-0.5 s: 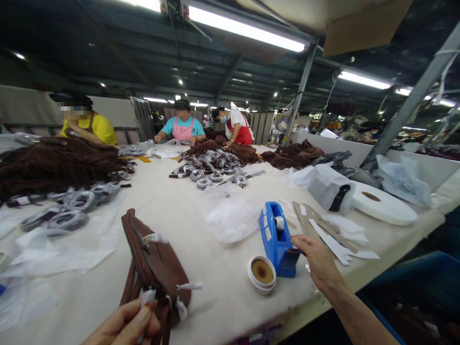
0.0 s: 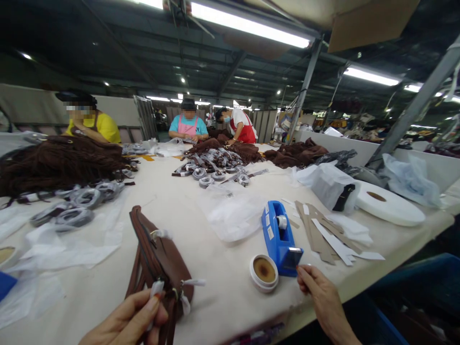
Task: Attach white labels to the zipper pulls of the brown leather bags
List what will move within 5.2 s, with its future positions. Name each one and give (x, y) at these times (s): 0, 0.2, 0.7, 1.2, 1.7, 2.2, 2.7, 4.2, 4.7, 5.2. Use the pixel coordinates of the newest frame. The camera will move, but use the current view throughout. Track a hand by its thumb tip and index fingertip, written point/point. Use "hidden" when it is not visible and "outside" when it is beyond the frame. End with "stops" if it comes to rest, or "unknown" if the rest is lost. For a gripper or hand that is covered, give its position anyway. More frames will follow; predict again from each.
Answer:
brown leather bag: hidden hidden (126, 287) (124, 288) (122, 287) (120, 288) (129, 287) (99, 330) (94, 338) outside
white zipper pull label: hidden hidden (147, 300) (146, 299) (138, 306) (141, 303) (145, 306) hidden hidden hidden
piece of clear tape: (297, 267) (291, 281) (150, 303) (147, 297) hidden hidden hidden hidden hidden hidden
right hand: (296, 269)/(297, 278) (294, 286)/(292, 289) (149, 311)/(161, 323) (143, 297)/(163, 300) (134, 304)/(158, 303) (145, 302)/(160, 302) (156, 299)/(168, 296) (94, 318)/(93, 327) (90, 332)/outside (92, 336)/outside

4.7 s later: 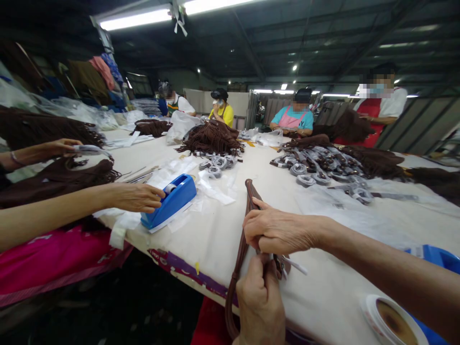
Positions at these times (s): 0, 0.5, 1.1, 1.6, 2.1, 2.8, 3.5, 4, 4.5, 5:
brown leather bag: (255, 247) (255, 253) (255, 250) (255, 248) (255, 238) (263, 234) (269, 231) (264, 229) (260, 231) (260, 232)
white zipper pull label: hidden hidden hidden (273, 253) (266, 250) (268, 256) (271, 254) (267, 258) (260, 256) (256, 256)
left hand: (269, 261)/(275, 259) (271, 261)/(279, 259) (272, 262)/(279, 259) (273, 262)/(280, 259) (268, 253)/(271, 264) (268, 261)/(267, 259) (272, 255)/(274, 266) (273, 256)/(275, 271) (266, 256)/(263, 257) (260, 259)/(259, 255)
right hand: (258, 242)/(261, 255) (258, 245)/(244, 258) (261, 242)/(244, 253) (263, 235)/(243, 246) (268, 233)/(250, 236) (287, 259)/(280, 257) (290, 259)/(279, 253) (282, 263)/(268, 255) (275, 261)/(265, 260) (275, 270)/(261, 262)

